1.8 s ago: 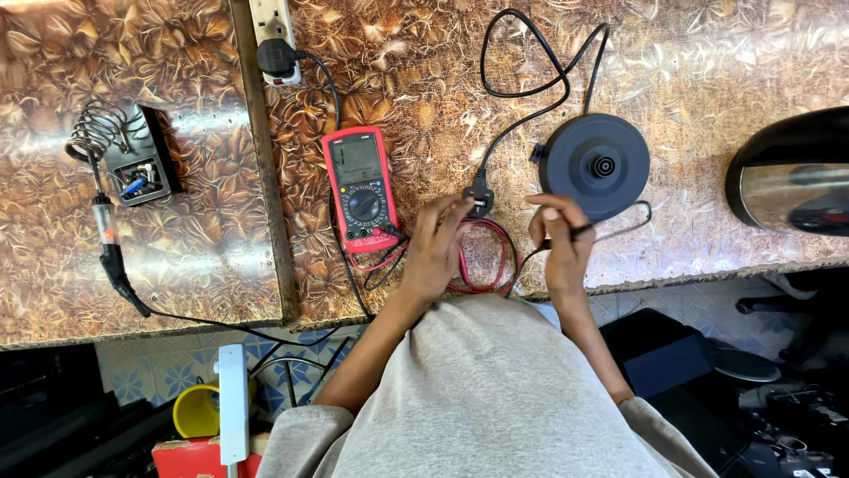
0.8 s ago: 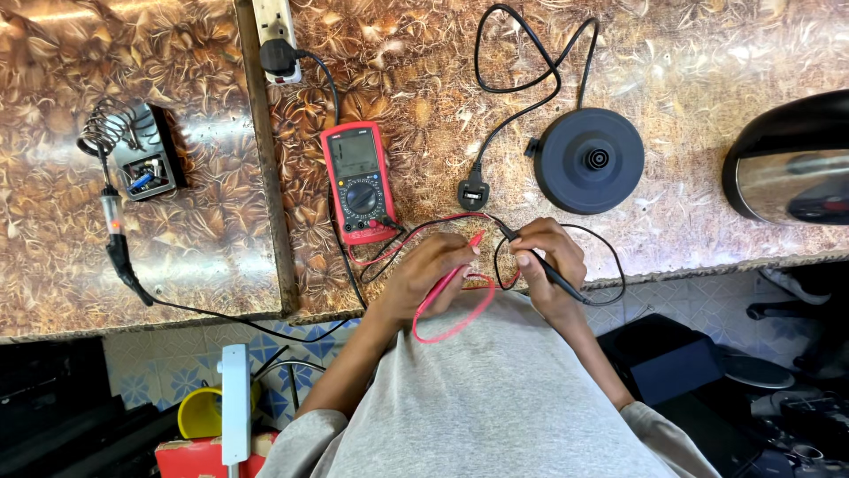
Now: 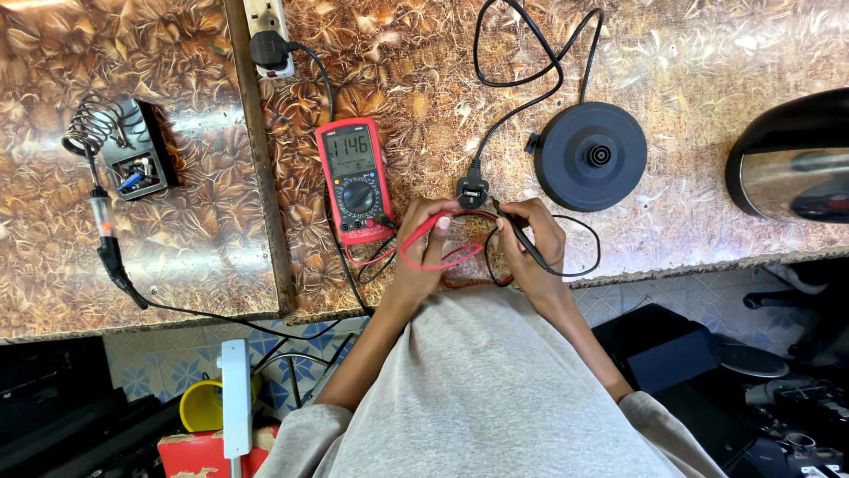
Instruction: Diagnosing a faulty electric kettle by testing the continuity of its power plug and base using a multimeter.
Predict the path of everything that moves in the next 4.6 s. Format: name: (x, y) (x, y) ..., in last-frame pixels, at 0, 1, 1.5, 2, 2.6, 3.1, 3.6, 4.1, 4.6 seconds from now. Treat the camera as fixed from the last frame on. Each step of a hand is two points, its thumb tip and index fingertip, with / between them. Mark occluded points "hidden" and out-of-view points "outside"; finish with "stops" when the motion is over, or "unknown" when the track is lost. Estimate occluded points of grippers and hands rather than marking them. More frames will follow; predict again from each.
red multimeter probe: (430, 223) (432, 220) (422, 217) (416, 191) (403, 187) stops
black multimeter probe: (523, 238) (515, 235) (494, 253) (474, 260) stops
small black fuse cover: (532, 142) (532, 142) (532, 142) (532, 142) (525, 146) (518, 141) (471, 197) stops
left hand: (443, 222)/(459, 204) (443, 216)/(457, 205) (413, 234)/(432, 189) (391, 231)/(429, 209) (442, 235)/(466, 217) (447, 238)/(472, 219) (452, 215)/(463, 194) (447, 223)/(457, 198) (452, 210)/(458, 193)
right hand: (507, 216)/(506, 204) (497, 216)/(496, 210) (505, 274)/(502, 257) (541, 140)/(537, 122) (532, 141)/(525, 139) (522, 143)/(526, 137) (478, 194)/(478, 186) (478, 203)/(479, 196) (482, 200)/(475, 199)

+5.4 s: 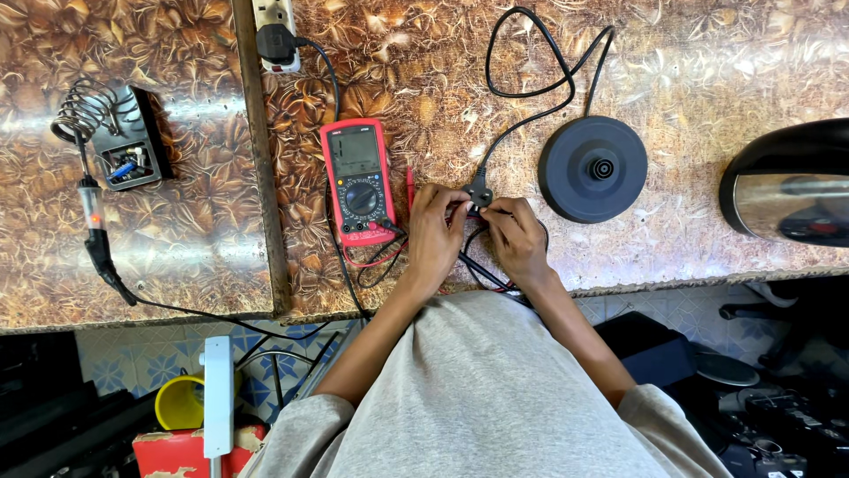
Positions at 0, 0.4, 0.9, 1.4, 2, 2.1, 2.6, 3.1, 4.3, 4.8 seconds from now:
right hand: (489, 212)/(480, 210) (489, 209)/(478, 208) (499, 207)/(486, 199) (483, 200)/(490, 202) (483, 200)/(489, 205) (482, 200)/(489, 207) (476, 201)/(491, 191) (477, 200)/(489, 194) (484, 218)/(481, 197) (485, 218)/(482, 196)

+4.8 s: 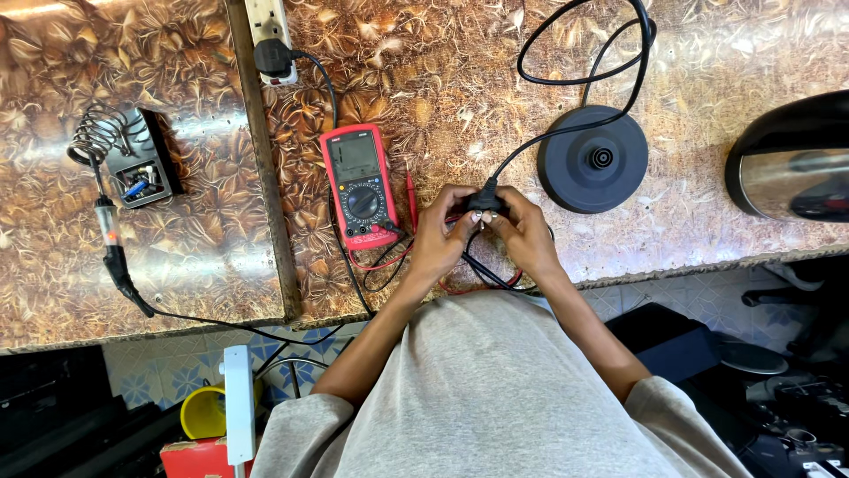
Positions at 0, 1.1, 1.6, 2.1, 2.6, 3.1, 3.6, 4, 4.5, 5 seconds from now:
black kettle power plug with cord: (486, 199) (483, 194) (485, 198) (478, 191) (478, 193) (478, 198) (466, 197) (460, 196) (469, 199) (470, 199)
small black fuse cover: hidden hidden hidden hidden hidden hidden (497, 204) (494, 206) (484, 200) (479, 201)
left hand: (473, 211)/(478, 187) (477, 207)/(472, 181) (481, 209)/(474, 188) (475, 202)/(473, 179) (483, 209)/(475, 177) (474, 203)/(475, 185) (449, 191)/(468, 178) (439, 188)/(467, 175) (449, 194)/(468, 180) (452, 194)/(464, 177)
right hand: (488, 215)/(484, 193) (498, 201)/(501, 198) (487, 215)/(495, 202) (481, 211)/(493, 205) (488, 211)/(489, 181) (506, 199)/(489, 182) (494, 212)/(496, 184) (497, 201)/(500, 190) (489, 194)/(489, 189) (483, 201)/(486, 195)

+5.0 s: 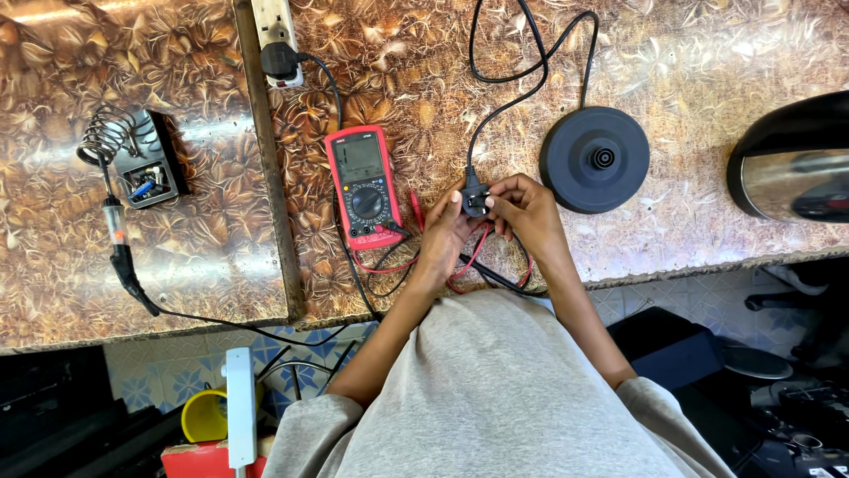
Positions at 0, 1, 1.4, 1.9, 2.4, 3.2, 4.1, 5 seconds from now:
left hand: (456, 194)/(468, 177) (474, 206)/(474, 179) (468, 205)/(467, 175) (467, 204)/(464, 174) (466, 207)/(462, 175) (463, 208)/(461, 172) (457, 208)/(462, 175) (448, 197)/(457, 164)
right hand: (487, 200)/(490, 194) (485, 204)/(489, 193) (484, 203)/(492, 173) (480, 199)/(482, 172) (477, 205)/(477, 179) (473, 206)/(470, 186) (486, 205)/(473, 178) (481, 205)/(483, 202)

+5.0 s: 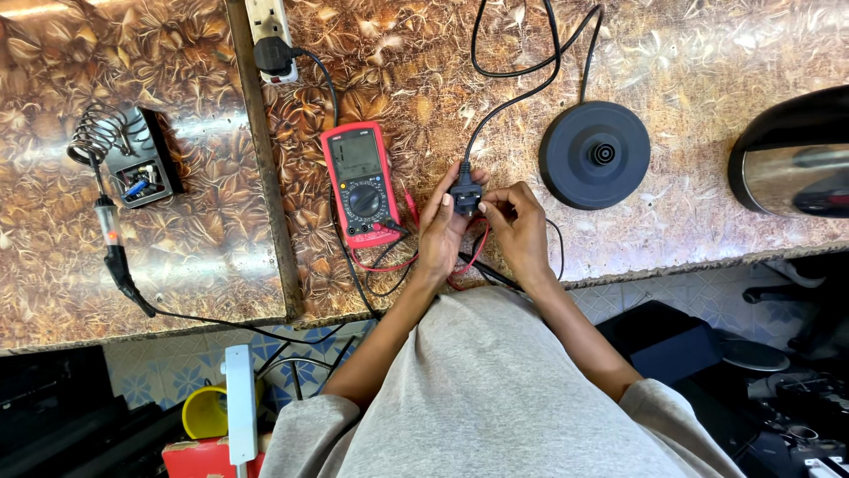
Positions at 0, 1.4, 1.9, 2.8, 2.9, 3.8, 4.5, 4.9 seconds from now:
black kettle power plug with cord: (466, 195) (467, 191) (470, 191) (473, 192) (473, 193) (483, 196) stops
left hand: (448, 196)/(456, 162) (453, 195)/(461, 161) (465, 205)/(464, 165) (468, 207)/(464, 167) (467, 207)/(465, 167) (471, 209)/(469, 173) (469, 217)/(472, 191) (467, 212)/(471, 188)

